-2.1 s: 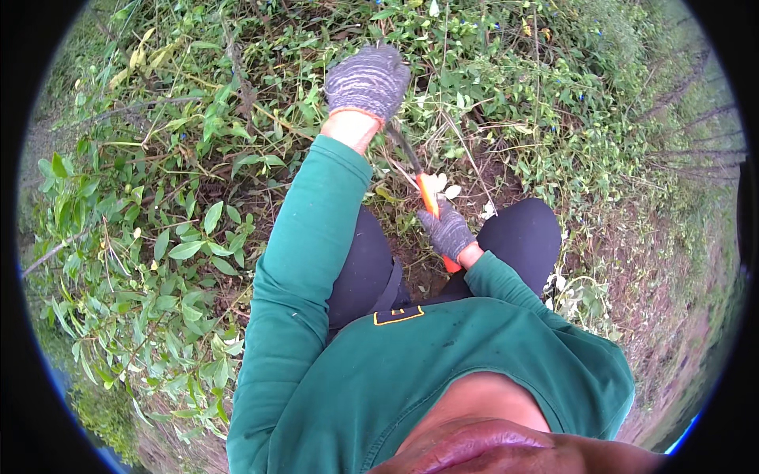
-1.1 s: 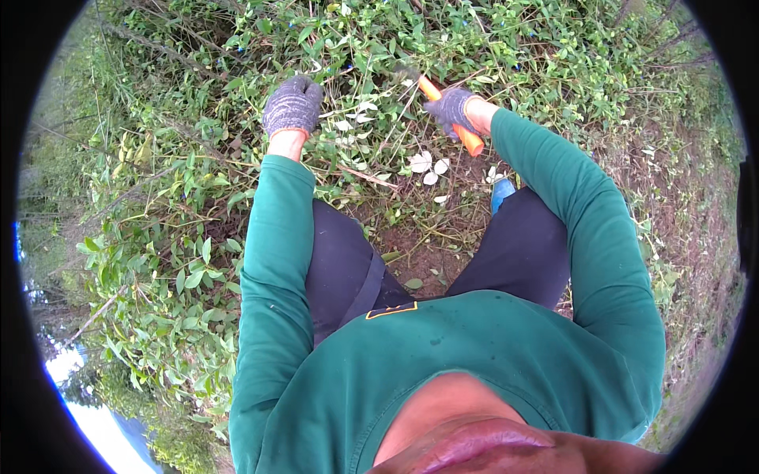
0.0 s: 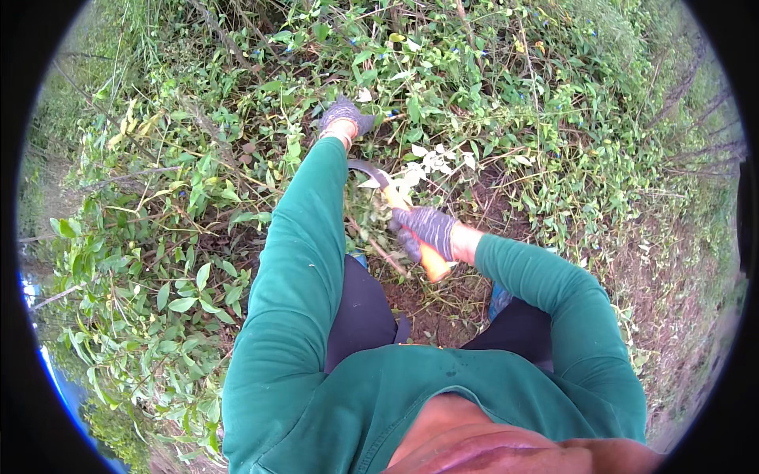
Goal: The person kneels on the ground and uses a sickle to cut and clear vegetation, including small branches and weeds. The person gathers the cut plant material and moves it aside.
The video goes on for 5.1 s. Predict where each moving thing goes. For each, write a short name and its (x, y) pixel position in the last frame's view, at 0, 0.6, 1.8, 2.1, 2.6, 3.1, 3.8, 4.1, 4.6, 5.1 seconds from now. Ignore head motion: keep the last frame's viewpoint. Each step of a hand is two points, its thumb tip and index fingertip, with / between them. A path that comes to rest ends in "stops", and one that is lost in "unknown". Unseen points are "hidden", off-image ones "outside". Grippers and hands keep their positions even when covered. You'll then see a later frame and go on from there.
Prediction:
sickle with orange handle: (391, 196) (376, 115) (483, 223) (413, 178) (367, 188) (468, 246) (470, 233) (428, 199) (339, 184) (553, 212)
bunch of green leafy weeds: (368, 124) (344, 136) (381, 222) (370, 221) (379, 231) (384, 237) (379, 229) (441, 283) stops
vine with pale yellow leaves: (136, 124) (136, 124) (136, 124) (136, 124) (136, 124) (136, 124) (136, 124) (136, 124) (271, 90) (549, 119)
left hand: (376, 120)/(335, 95) (345, 145)/(343, 143) (333, 222)/(333, 218) (335, 223)/(334, 220) (349, 247)/(351, 235) (356, 240)/(350, 226) (335, 231)/(334, 210) (378, 229)/(373, 197) (419, 227)/(408, 216) (386, 204)/(370, 197)
right hand: (396, 212)/(400, 224) (395, 146)/(410, 141) (492, 241)/(502, 243) (434, 205)/(445, 198) (394, 209)/(407, 202) (491, 268)/(502, 258) (496, 254)/(507, 239) (456, 222)/(463, 206) (378, 187)/(384, 175) (566, 232)/(574, 233)

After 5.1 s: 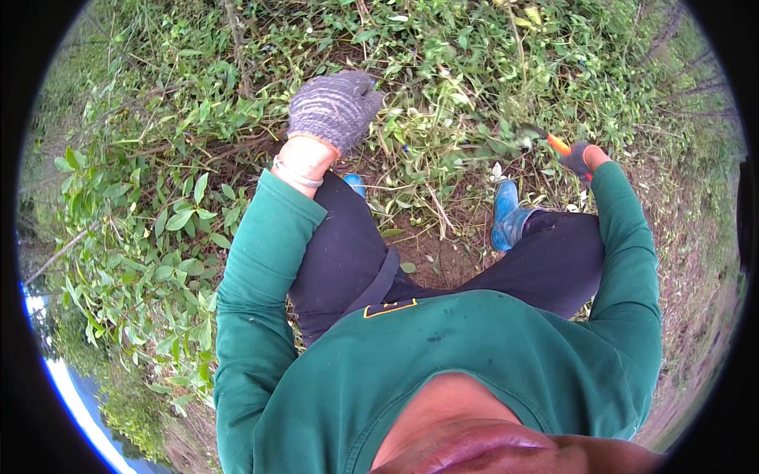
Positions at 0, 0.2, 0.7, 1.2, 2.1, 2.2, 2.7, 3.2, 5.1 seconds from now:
sickle with orange handle: (550, 140) (565, 151) (468, 164) (484, 83) (447, 144) (453, 141) (426, 83) (521, 150) (475, 103)
bunch of green leafy weeds: (433, 160) (433, 160) (425, 159) (438, 155) (438, 155) (438, 155) (428, 161) (458, 182) hidden
vine with pale yellow leaves: (524, 18) (534, 28) (543, 47) (560, 103) stops
left hand: (381, 95)/(366, 93) (377, 93)/(362, 90) (391, 96)/(376, 89) (397, 93)/(383, 87) (420, 115)/(393, 114) (420, 122)/(392, 113) (394, 130)/(390, 130) (427, 186)/(427, 178) (457, 78)/(446, 69)
right hand: (564, 159)/(573, 162) (571, 165)/(580, 162) (489, 176)/(501, 179) (493, 121)/(503, 121) (455, 163)/(469, 176) (464, 163)/(475, 177) (451, 107)/(460, 104) (537, 168)/(548, 167) (496, 137)/(502, 129)

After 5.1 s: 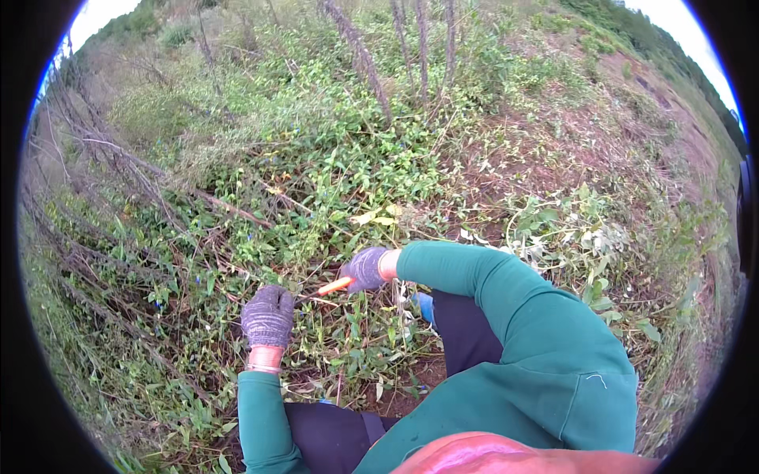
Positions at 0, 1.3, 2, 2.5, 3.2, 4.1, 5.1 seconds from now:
sickle with orange handle: (323, 290) (450, 229) (400, 273) (536, 220) (431, 254) (390, 229) (401, 233)
left hand: (288, 295)/(280, 295) (312, 281)/(300, 284) (309, 310)/(303, 309) (308, 302)/(302, 298) (317, 319)/(312, 319) (322, 326)/(316, 323) (327, 323)/(322, 314)
right hand: (352, 294)/(353, 284) (466, 238)/(469, 233) (424, 266)/(424, 262) (550, 229)/(554, 226) (438, 274)/(447, 273) (397, 249)/(402, 247) (420, 246)/(427, 245)

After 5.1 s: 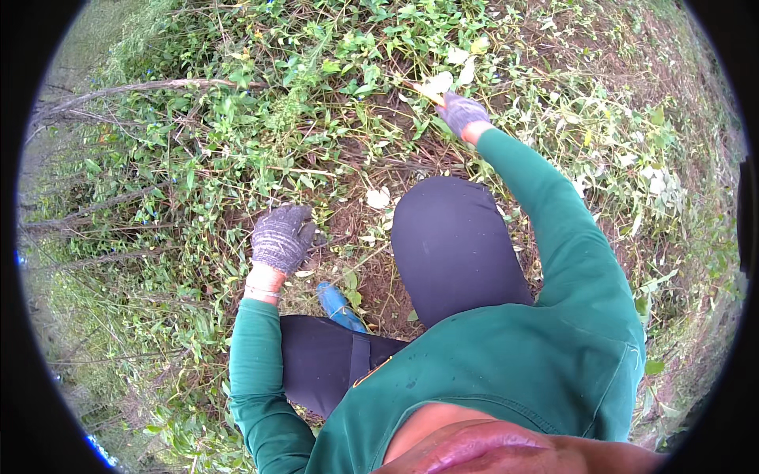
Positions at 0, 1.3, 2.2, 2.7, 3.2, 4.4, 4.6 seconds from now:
sickle with orange handle: (420, 89) (572, 231) (500, 146) (518, 63) (475, 141) (609, 175) (479, 132)
vine with pale yellow leaves: (457, 69) (457, 69) (457, 69) (457, 69) (448, 90) (483, 115) (483, 115)
left hand: (312, 227)/(306, 214) (314, 251)/(309, 239) (317, 250)/(314, 235) (326, 242)/(326, 232) (324, 251)/(321, 240) (333, 242)/(328, 229) (327, 248)/(325, 234)
right hand: (444, 110)/(453, 107) (575, 254)/(584, 250) (503, 177)/(504, 188) (509, 80)/(514, 89) (474, 163)/(481, 173) (603, 202)/(611, 202) (504, 145)/(515, 142)

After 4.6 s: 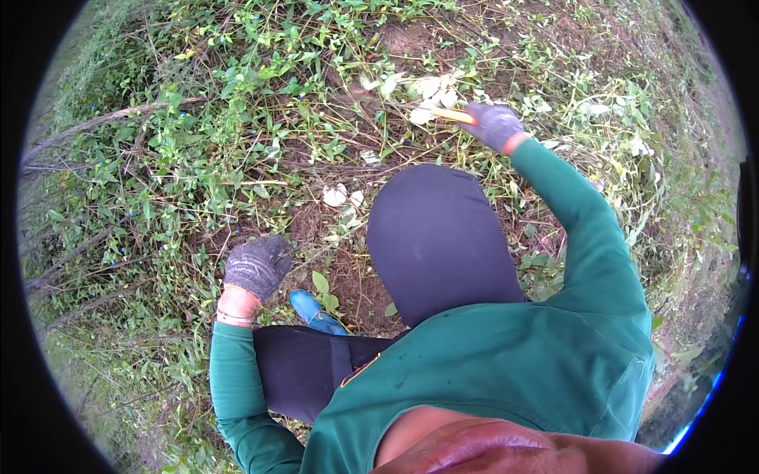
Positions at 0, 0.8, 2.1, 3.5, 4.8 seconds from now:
sickle with orange handle: (434, 113) (548, 113) (533, 99) (413, 65) (256, 191)
vine with pale yellow leaves: (432, 92) (518, 46) (584, 57) hidden hidden
left hand: (288, 259)/(284, 245) (289, 256)/(286, 242) (272, 288)/(264, 271) (279, 258)/(267, 254) (275, 267)/(274, 263)
right hand: (463, 124)/(474, 119) (553, 143)/(564, 140) (537, 127)/(546, 128) (448, 106)/(459, 95) (290, 205)/(305, 196)

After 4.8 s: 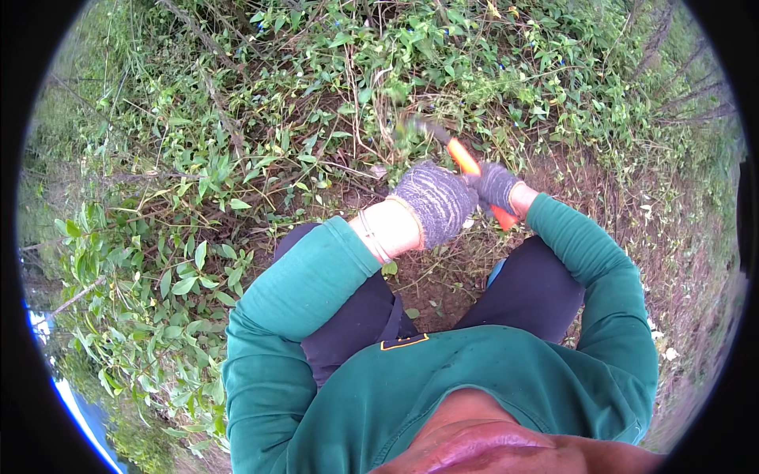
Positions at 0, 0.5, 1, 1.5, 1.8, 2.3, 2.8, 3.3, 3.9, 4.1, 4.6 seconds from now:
sickle with orange handle: (452, 143) (404, 48) (572, 219) (530, 112) (499, 146) (578, 323) (565, 141) (541, 111) (547, 281) (558, 280) (517, 143)
bundle of brown stems and weeds: (370, 101) (370, 101) (503, 147) (481, 165) stops
left hand: (456, 211)/(454, 207) (442, 204)/(443, 193) (411, 217)/(414, 204) (423, 201)/(428, 179) (407, 203)/(412, 185) (414, 224)/(418, 202) (411, 220)/(418, 200) (460, 139)/(453, 87) (406, 148)/(398, 148) (423, 161)/(414, 159) (435, 162)/(431, 131)
right hand: (465, 181)/(473, 187) (419, 78)/(427, 74) (580, 243)/(585, 243) (524, 145)/(532, 150) (495, 174)/(499, 181) (572, 343)/(579, 344) (560, 170)/(569, 168) (539, 126)/(542, 129) (538, 300)/(545, 299) (547, 303)/(554, 303) (510, 163)/(506, 172)

